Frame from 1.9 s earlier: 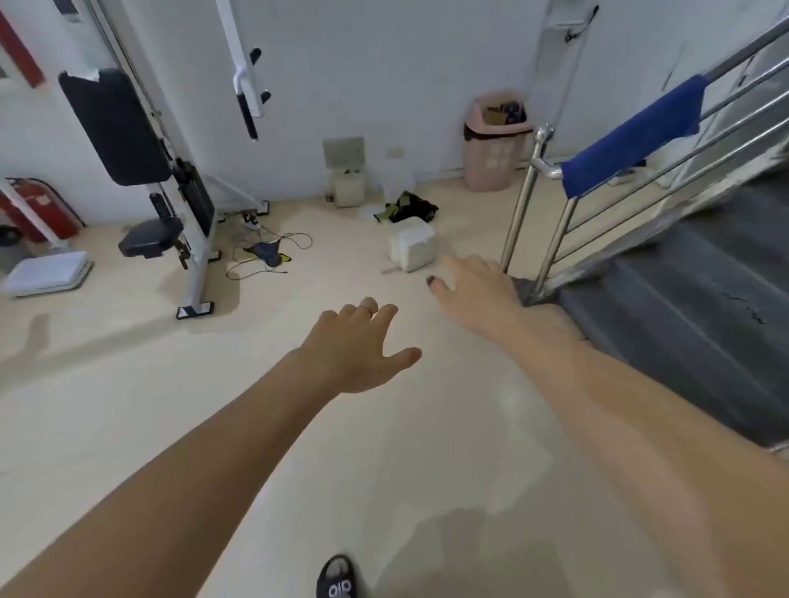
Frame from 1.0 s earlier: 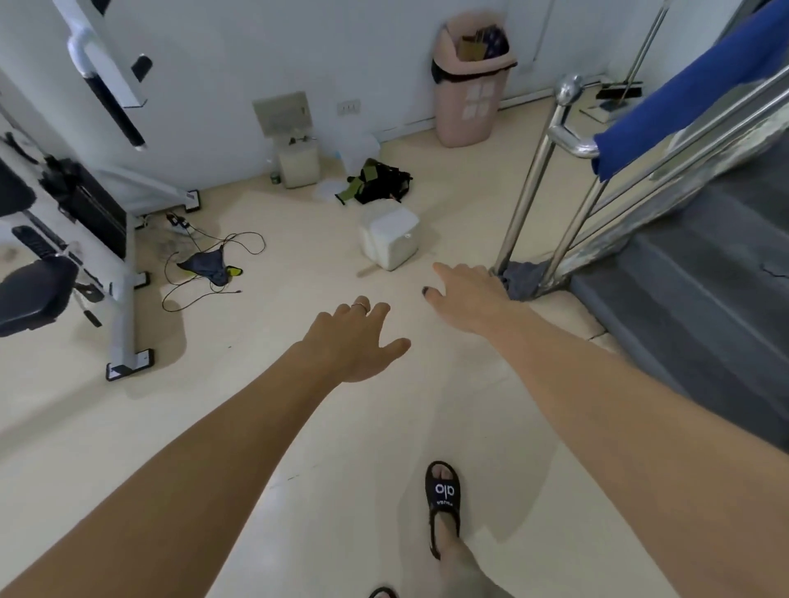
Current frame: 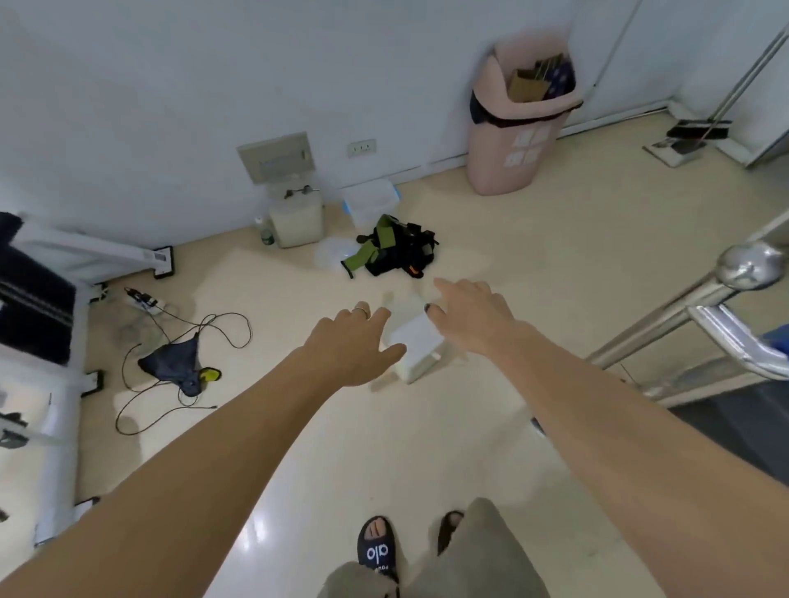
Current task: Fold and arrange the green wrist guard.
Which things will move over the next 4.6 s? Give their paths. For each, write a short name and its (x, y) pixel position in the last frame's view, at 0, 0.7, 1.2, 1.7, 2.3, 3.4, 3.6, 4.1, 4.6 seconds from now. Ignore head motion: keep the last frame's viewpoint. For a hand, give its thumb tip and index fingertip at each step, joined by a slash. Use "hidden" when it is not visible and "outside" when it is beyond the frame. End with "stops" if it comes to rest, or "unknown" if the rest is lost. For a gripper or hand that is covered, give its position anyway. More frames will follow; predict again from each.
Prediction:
green wrist guard: (386, 232) (386, 232) (386, 232) (386, 232) (385, 221) (381, 206) (382, 209) (387, 211) (390, 206)
left hand: (402, 341)/(388, 306) (394, 167)/(382, 161) (350, 156)/(348, 149) (372, 209)/(367, 202) (380, 222)/(376, 212) (376, 198)/(378, 202) (382, 210)/(382, 208) (377, 234)/(369, 238) (374, 234)/(368, 243)
right hand: (432, 302)/(436, 281) (403, 143)/(409, 144) (367, 138)/(374, 141) (381, 205)/(385, 206) (393, 210)/(395, 214) (381, 193)/(379, 192) (379, 191)/(385, 195) (384, 193)/(382, 194) (385, 183)/(383, 183)

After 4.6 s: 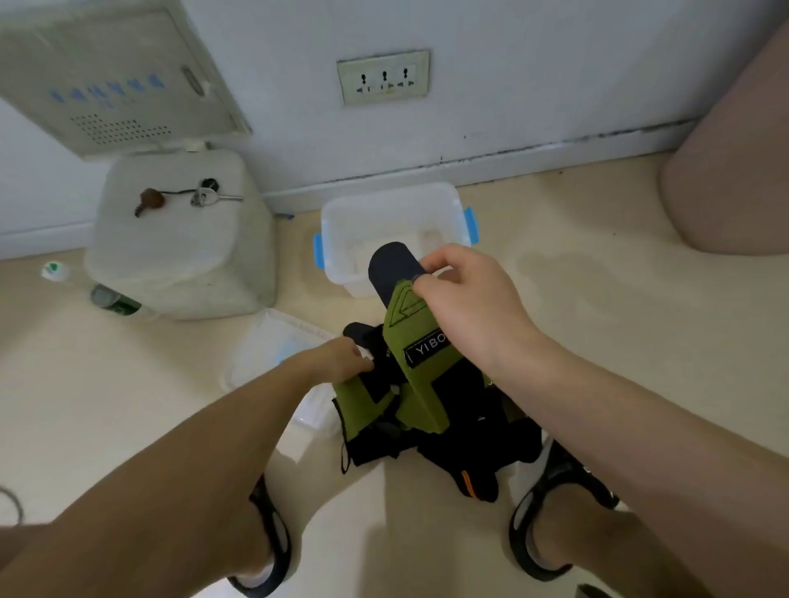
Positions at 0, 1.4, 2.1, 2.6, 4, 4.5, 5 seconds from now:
green wrist guard: (425, 358) (395, 363) (391, 370) (400, 351) (400, 340) (449, 355) (383, 360)
green wrist guard: (364, 401) (305, 359) (294, 323) (315, 314) (308, 289) (280, 267) (306, 187)
left hand: (375, 361)/(355, 374) (261, 317)/(340, 251) (299, 222)/(320, 203) (305, 255)/(310, 189) (294, 246)/(317, 189) (228, 199)/(239, 151) (297, 225)/(294, 122)
right hand: (418, 277)/(406, 273) (368, 226)/(363, 234) (339, 256)/(316, 275) (356, 266)/(336, 277) (385, 237)/(355, 249) (470, 194)/(431, 198) (356, 239)/(320, 247)

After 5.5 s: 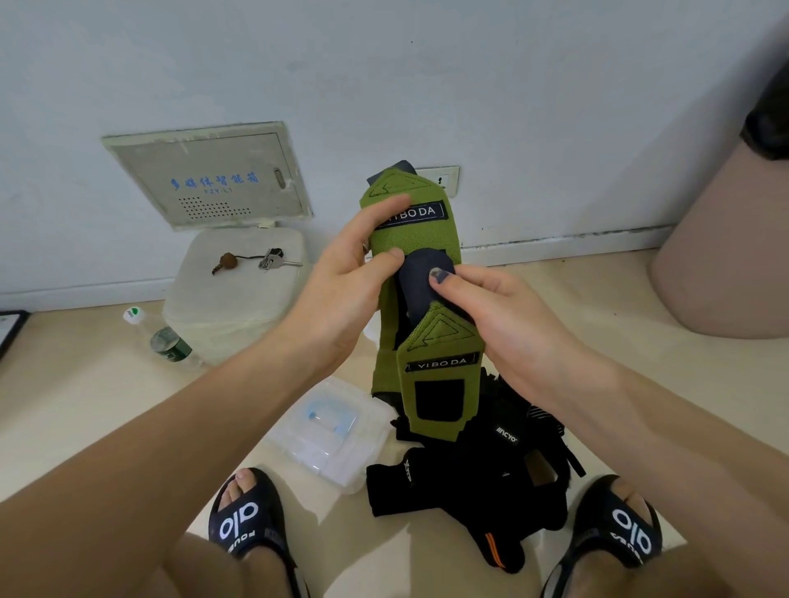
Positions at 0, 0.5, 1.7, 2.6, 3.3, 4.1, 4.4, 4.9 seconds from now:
green wrist guard: (440, 360) (437, 361) (423, 354) (416, 348) (407, 340) (405, 346) (424, 340) (413, 340)
green wrist guard: (409, 234) (408, 236) (393, 226) (386, 223) (380, 250) hidden hidden hidden
left hand: (391, 258)/(408, 205) (401, 272)/(407, 208) (391, 255)/(385, 192) (376, 247)/(370, 189) (410, 245)/(398, 214) (388, 257)/(388, 235) (415, 281)/(419, 250) (397, 254)/(394, 244)
right hand: (435, 273)/(413, 292) (433, 274)/(410, 289) (414, 289)/(425, 319) (423, 318)/(435, 308) (421, 296)/(418, 311) (409, 302)/(396, 303) (433, 282)/(413, 287) (417, 291)/(405, 302)

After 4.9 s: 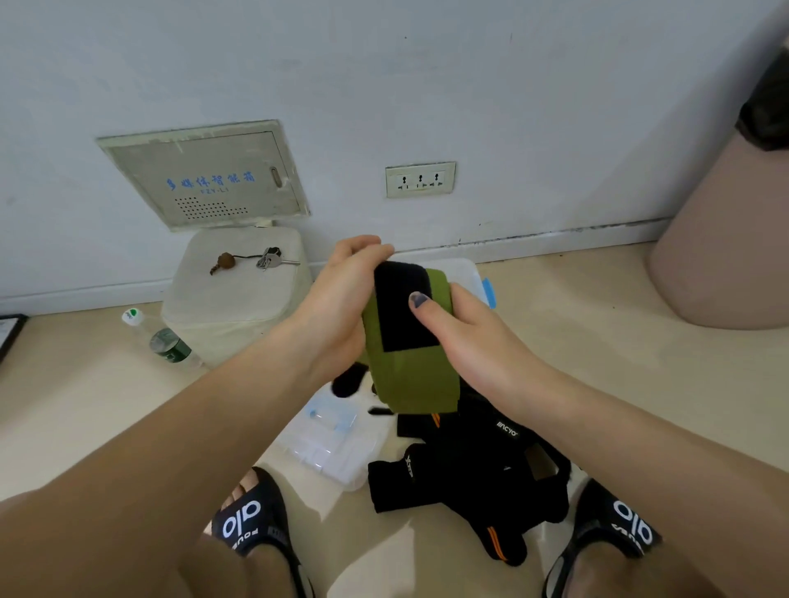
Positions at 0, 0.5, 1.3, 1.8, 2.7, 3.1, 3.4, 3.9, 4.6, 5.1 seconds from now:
green wrist guard: (412, 335) (454, 338) (433, 316) (424, 299) (437, 290) (440, 295) (436, 295) (426, 287) (427, 294) (423, 293)
green wrist guard: hidden (505, 384) (435, 406) (420, 368) (424, 399) (432, 395) (429, 399) (406, 384) (413, 404) (412, 385)
left hand: (394, 250)/(391, 239) (443, 321)/(444, 258) (420, 309)/(428, 265) (418, 263)/(423, 269) (431, 255)/(442, 227) (436, 254)/(447, 237) (434, 252)/(446, 235) (419, 243)/(437, 226) (422, 244)/(438, 225) (437, 242)/(431, 223)
right hand: (414, 286)/(403, 298) (472, 244)/(449, 268) (450, 275)/(440, 264) (449, 270)/(436, 260) (458, 251)/(454, 243) (460, 251)/(465, 246) (455, 255)/(461, 244) (490, 236)/(483, 239) (448, 245)/(448, 244) (455, 239)/(433, 244)

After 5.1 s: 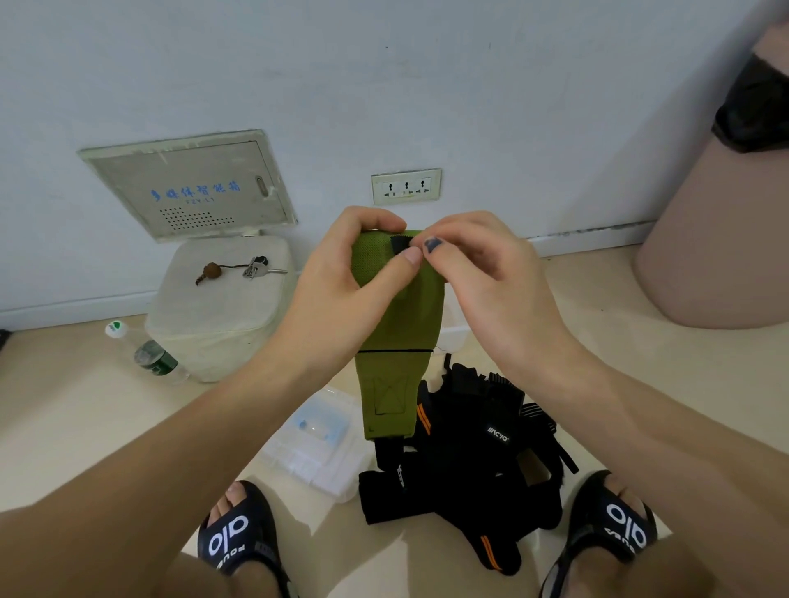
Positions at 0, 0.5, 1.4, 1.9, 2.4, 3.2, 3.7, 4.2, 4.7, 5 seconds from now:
green wrist guard: (401, 296) (403, 291) (395, 287) (405, 290) (408, 291) (404, 292) (415, 288) (407, 285) (413, 278) (413, 274)
green wrist guard: (391, 390) (392, 400) (387, 393) (426, 394) (419, 389) (398, 394) (448, 408) (431, 391) (419, 386) (412, 379)
left hand: (414, 245)/(407, 225) (399, 243)/(408, 223) (392, 247)/(403, 233) (403, 243)/(407, 228) (395, 260)/(396, 257) (398, 248)/(402, 241) (404, 256)/(405, 238) (396, 253)/(389, 243) (407, 258)/(404, 230) (400, 234)/(408, 220)
right hand: (431, 241)/(410, 246) (429, 249)/(437, 233) (423, 253)/(411, 235) (430, 252)/(415, 238) (420, 265)/(421, 244) (423, 252)/(413, 232) (423, 256)/(414, 233) (418, 241)/(406, 228) (422, 245)/(425, 228) (428, 244)/(425, 220)

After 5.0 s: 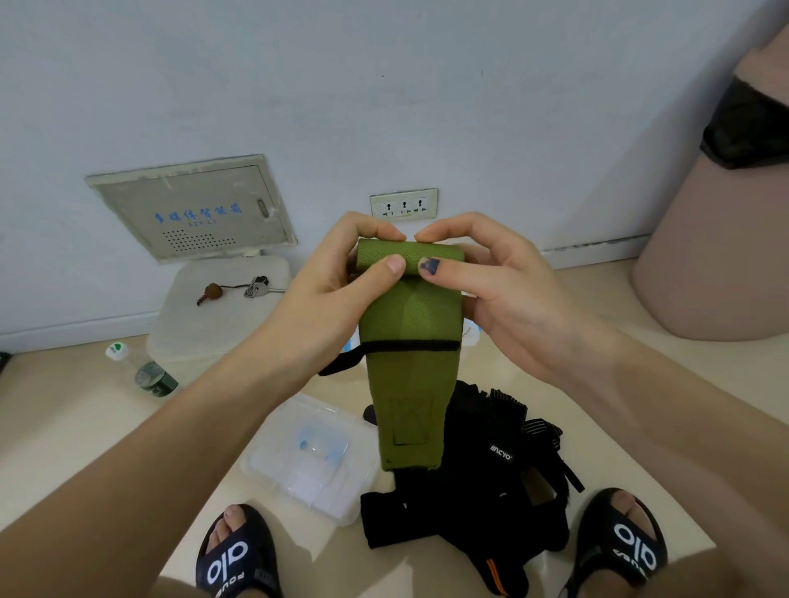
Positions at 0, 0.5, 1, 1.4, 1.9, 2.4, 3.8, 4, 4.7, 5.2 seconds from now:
green wrist guard: (411, 296) (418, 292) (415, 282) (409, 279) (428, 260) (430, 261) (415, 272) (416, 273) stops
green wrist guard: (412, 401) (436, 400) (399, 416) (405, 380) (421, 376) (426, 365) (394, 373) (387, 378) (389, 378) (408, 369)
left hand: (397, 258)/(405, 243) (410, 271)/(409, 244) (397, 260)/(411, 243) (392, 274)/(409, 242) (342, 263)/(386, 272) (384, 280)/(395, 282) (398, 287)/(396, 247) (395, 289)/(401, 250) (406, 287)/(395, 247) (392, 260)/(408, 254)
right hand: (424, 266)/(421, 244) (424, 262)/(418, 245) (418, 274)/(418, 240) (421, 258)/(408, 246) (437, 244)/(433, 228) (438, 244)/(434, 228) (415, 302)/(416, 247) (414, 302)/(418, 249) (413, 275)/(420, 251) (412, 284)/(426, 258)

